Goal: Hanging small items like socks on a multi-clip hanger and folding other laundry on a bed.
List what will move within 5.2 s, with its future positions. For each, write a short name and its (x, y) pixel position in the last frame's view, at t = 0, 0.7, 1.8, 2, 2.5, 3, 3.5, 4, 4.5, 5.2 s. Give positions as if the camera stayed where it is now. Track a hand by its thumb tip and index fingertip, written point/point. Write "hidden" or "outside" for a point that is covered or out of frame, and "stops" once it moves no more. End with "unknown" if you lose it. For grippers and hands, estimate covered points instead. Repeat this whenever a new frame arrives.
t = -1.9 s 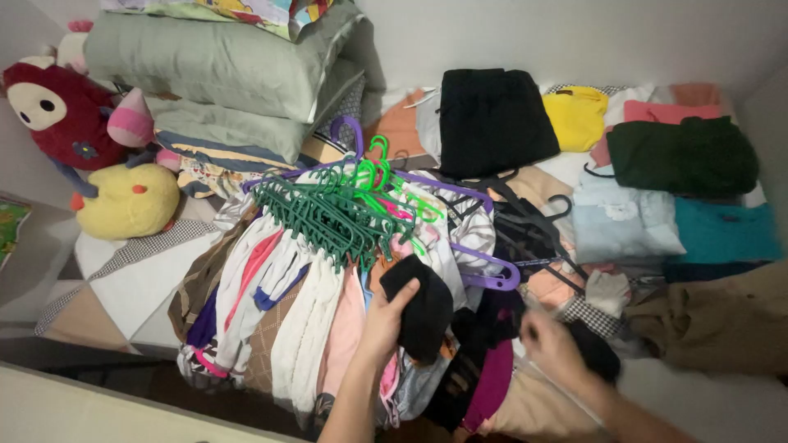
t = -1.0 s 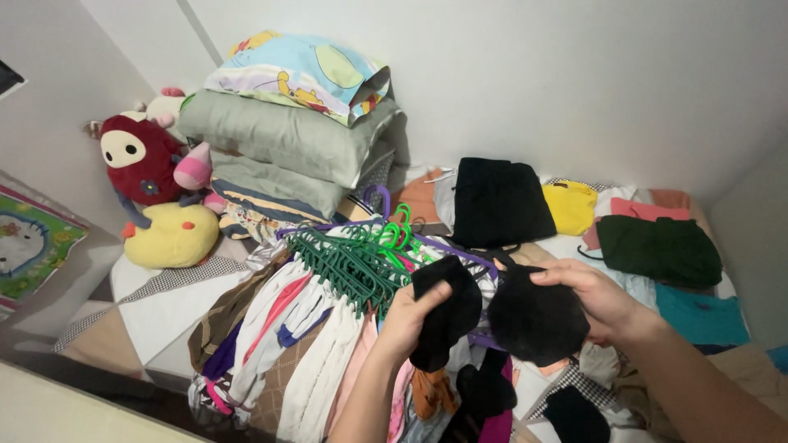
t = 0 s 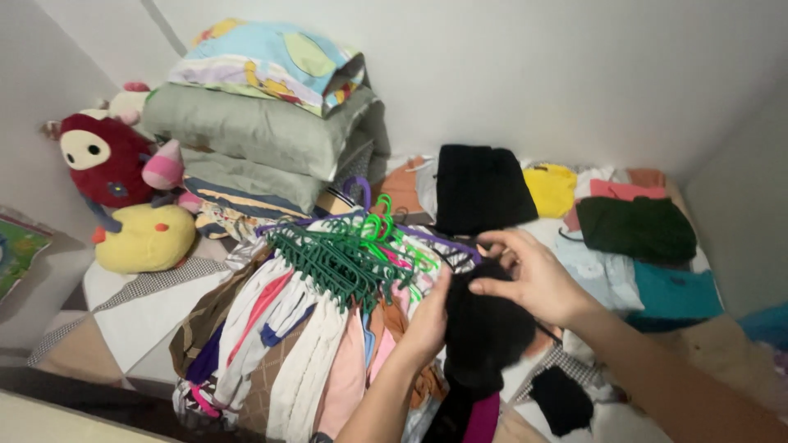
black sock: (474, 314) (557, 367) (583, 399) (584, 399) (577, 403) hidden hidden hidden hidden hidden
black sock: (492, 326) (564, 375) (588, 403) (588, 403) (579, 405) hidden hidden hidden hidden hidden
folded black sock bundle: (561, 400) hidden (536, 405) (554, 440) (549, 430) hidden hidden hidden hidden hidden
green multi-clip hanger: (330, 265) (330, 265) (330, 265) (330, 265) (330, 265) (329, 271) (332, 271) (288, 256) (268, 176) (227, 89)
cream white towel: (308, 369) (308, 369) (308, 369) (308, 369) (308, 369) (308, 369) (308, 369) (281, 343) (401, 273) (448, 193)
white sock with blue trim: (283, 317) (283, 317) (283, 317) (283, 317) (283, 317) (283, 317) (283, 317) (311, 299) (361, 265) (352, 177)
white sock with blue trim: hidden hidden hidden hidden hidden hidden hidden hidden (322, 273) (314, 208)
brown plaid cloth: (209, 317) (209, 317) (209, 317) (209, 317) (209, 317) (209, 317) (209, 317) (209, 317) (226, 338) (237, 309)
left hand: (443, 272)/(465, 273) (526, 387)/(527, 382) (533, 410)/(530, 404) (535, 438)/(523, 423) (491, 417)/(478, 402) (306, 317)/(308, 312) (263, 336)/(267, 331) (229, 289)/(214, 274) (258, 215)/(198, 132) (224, 134)/outside
right hand: (479, 288)/(477, 256) (541, 330)/(528, 327) (584, 397)/(586, 375) (582, 398)/(594, 380) (572, 382)/(592, 357) (342, 291)/(348, 286) (351, 278)/(354, 268) (317, 232)/(303, 223) (421, 177)/(404, 131) (454, 242)/(451, 237)

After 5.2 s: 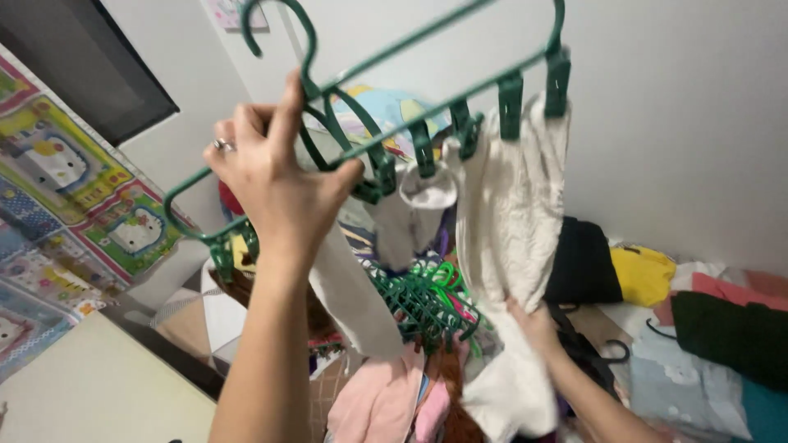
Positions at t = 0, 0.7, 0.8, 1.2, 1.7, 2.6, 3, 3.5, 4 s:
green multi-clip hanger: (351, 135) (359, 138) (359, 137) (361, 155) (366, 168) (373, 173) (375, 173) (389, 168) (404, 167)
cream white towel: (511, 252) (501, 253) (505, 266) (502, 282) (497, 299) (490, 291) (488, 291) (475, 266) (480, 371)
white sock with blue trim: (426, 215) (432, 222) (434, 229) (434, 238) (439, 253) (437, 260) (434, 257) (442, 253) (455, 259)
white sock with blue trim: (394, 228) (403, 244) (406, 248) (407, 248) (411, 259) (411, 265) (409, 266) (416, 265) (424, 274)
small white cloth: (355, 295) (380, 301) (378, 299) (354, 303) (367, 314) (356, 309) (365, 312) (362, 315) (380, 300)
brown plaid cloth: (302, 314) (340, 338) (339, 334) (311, 319) (328, 344) (325, 338) (338, 337) (340, 342) (355, 329)
left hand: (345, 165)/(294, 75) (350, 162)/(304, 79) (352, 166)/(308, 78) (359, 184)/(329, 101) (366, 196)/(343, 118) (363, 202)/(350, 124) (366, 201)/(353, 123) (379, 196)/(362, 115) (392, 195)/(371, 115)
right hand: (509, 300)/(507, 296) (495, 336)/(495, 328) (499, 337)/(496, 324) (494, 347)/(507, 349) (511, 370)/(530, 353) (543, 167)/(549, 166) (498, 197)/(508, 196) (536, 167)/(504, 160) (504, 185)/(500, 173)

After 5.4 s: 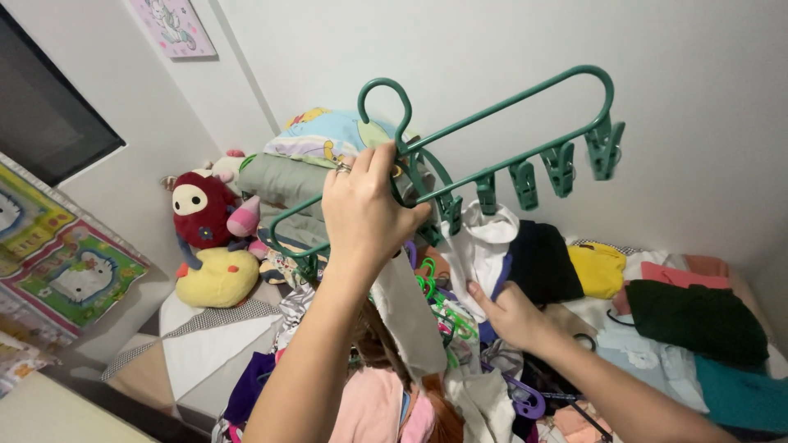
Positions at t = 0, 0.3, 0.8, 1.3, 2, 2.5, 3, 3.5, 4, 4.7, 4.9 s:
green multi-clip hanger: (425, 178) (429, 183) (431, 197) (430, 200) (474, 179) (490, 132) (511, 166) (523, 189) (529, 180) (541, 163) (543, 163)
white sock with blue trim: (492, 258) (488, 247) (500, 283) (486, 370) hidden hidden hidden hidden hidden hidden hidden
white sock with blue trim: (464, 271) (463, 275) (459, 286) (452, 286) hidden hidden hidden hidden hidden hidden hidden
small white cloth: (409, 314) (409, 320) (418, 328) (416, 327) (450, 325) (465, 281) (494, 286) (476, 330) (484, 354) (492, 409) (492, 409)
brown plaid cloth: (376, 342) (376, 342) (373, 330) (371, 329) (402, 332) (422, 353) (449, 361) (421, 348) (442, 354) (456, 351) (484, 346)
left hand: (420, 204)/(394, 149) (425, 213)/(398, 160) (421, 226)/(396, 165) (436, 221)/(394, 188) (465, 155)/(435, 167) (490, 86)/(456, 111) (514, 129)/(473, 157) (525, 157)/(484, 181) (532, 148)/(493, 175) (543, 128)/(505, 158) (546, 126)/(506, 159)
right hand: (475, 285)/(468, 287) (502, 227)/(499, 186) (491, 223)/(490, 207) (500, 203)/(494, 190) (433, 290)/(429, 264) (455, 358)/(452, 334) (487, 294)/(486, 218) (497, 234)/(494, 212) (478, 248)/(475, 248) (476, 258)/(476, 245) (460, 279)/(466, 265)

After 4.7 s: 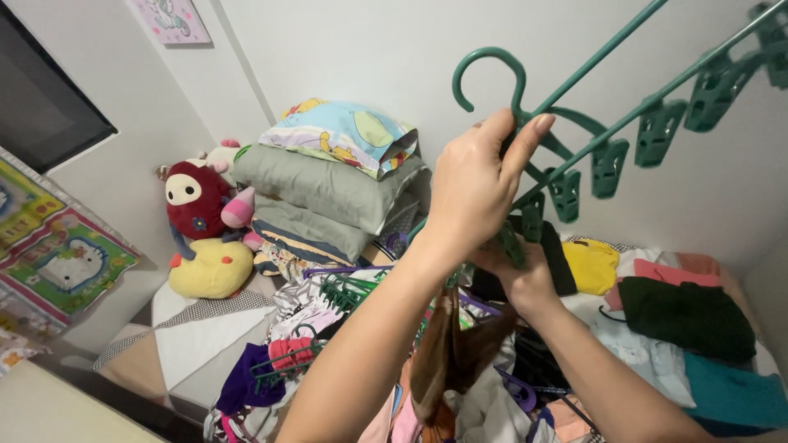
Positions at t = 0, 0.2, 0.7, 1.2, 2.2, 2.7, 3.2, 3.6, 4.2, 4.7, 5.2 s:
green multi-clip hanger: (542, 160) (544, 160) (499, 225) outside outside hidden hidden hidden hidden hidden hidden
brown plaid cloth: (453, 351) (480, 345) (476, 380) (476, 380) (476, 380) (502, 355) (510, 377) (430, 442) outside (415, 319) (483, 411)
left hand: (548, 124)/(507, 154) (551, 122)/(508, 155) (475, 215)/(444, 232) outside outside (460, 427)/(453, 419) (452, 355)/(452, 355) (392, 439)/(378, 385) outside (342, 397)/(336, 376) outside
right hand: (474, 256)/(474, 243) (457, 277)/(464, 263) (462, 344)/(450, 271) outside outside (490, 393)/(490, 367) (467, 330)/(456, 332) (387, 345)/(379, 347) (404, 374)/(412, 381) (519, 217)/(507, 225) (580, 376)/(580, 380)

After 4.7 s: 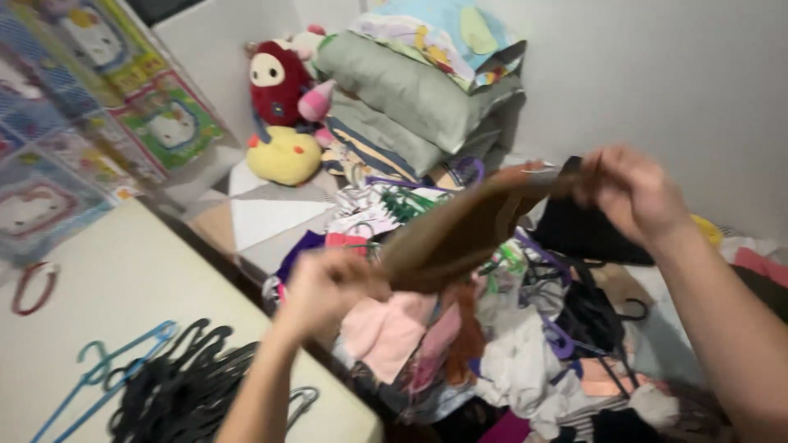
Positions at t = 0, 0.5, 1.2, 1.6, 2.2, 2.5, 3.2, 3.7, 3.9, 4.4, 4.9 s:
brown plaid cloth: (468, 231) (506, 345) (472, 337) (474, 336) (471, 255) (483, 235) (472, 320) (457, 309) (440, 294) (493, 288) (489, 316)
left hand: (377, 289)/(375, 270) (465, 419)/(463, 417) (418, 392)/(410, 390) (407, 382)/(401, 382) (379, 265)/(379, 264) (390, 239)/(388, 243) (394, 368)/(396, 353) (378, 365)/(377, 326) (365, 350)/(362, 300) (485, 339)/(476, 286) (501, 301)/(503, 292)
right hand: (618, 149)/(598, 157) (618, 343)/(616, 347) (495, 287)/(497, 290) (491, 285)/(493, 284) (571, 229)/(566, 231) (583, 218)/(582, 218) (558, 368)/(549, 359) (472, 330)/(498, 303) (444, 322)/(462, 292) (451, 364)/(459, 338) (493, 367)/(499, 361)

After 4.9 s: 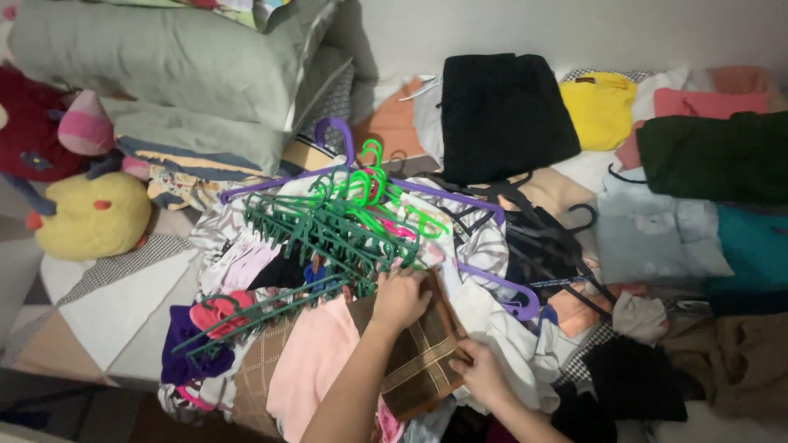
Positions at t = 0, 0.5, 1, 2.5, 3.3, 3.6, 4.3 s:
brown plaid cloth: (412, 347) (418, 351) (415, 314) (367, 354) (730, 376) outside (695, 242)
left hand: (426, 289)/(424, 274) (437, 284)/(433, 277) (370, 291)/(370, 280) (330, 357)/(323, 355) (657, 351)/(646, 335) (736, 394)/(731, 382) (646, 240)/(649, 219)
right hand: (450, 361)/(454, 346) (460, 352)/(470, 348) (452, 337)/(467, 324) (421, 323)/(427, 313) outside outside (757, 243)/(761, 213)

